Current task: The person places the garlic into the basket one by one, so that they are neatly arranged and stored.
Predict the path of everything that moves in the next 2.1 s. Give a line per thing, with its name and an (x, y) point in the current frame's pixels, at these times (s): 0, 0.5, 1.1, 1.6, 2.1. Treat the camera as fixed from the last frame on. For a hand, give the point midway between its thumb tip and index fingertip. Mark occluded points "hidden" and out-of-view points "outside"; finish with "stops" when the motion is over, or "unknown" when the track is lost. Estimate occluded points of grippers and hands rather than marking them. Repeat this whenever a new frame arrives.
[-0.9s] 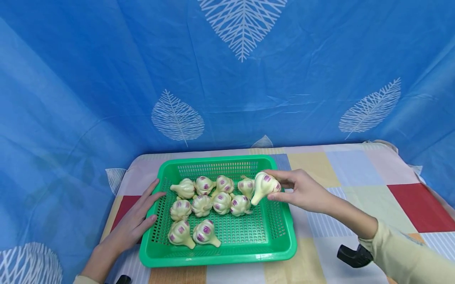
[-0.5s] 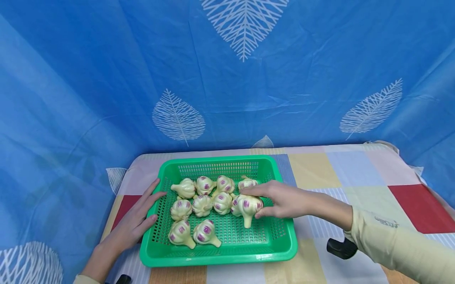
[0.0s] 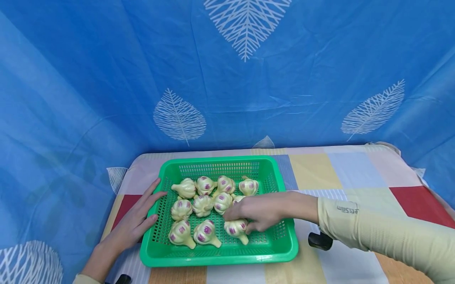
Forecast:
white garlic bulb with purple markings: (236, 228) (230, 233) (227, 237) stops
right hand: (235, 227) (234, 233) (230, 239) (224, 237) (230, 210)

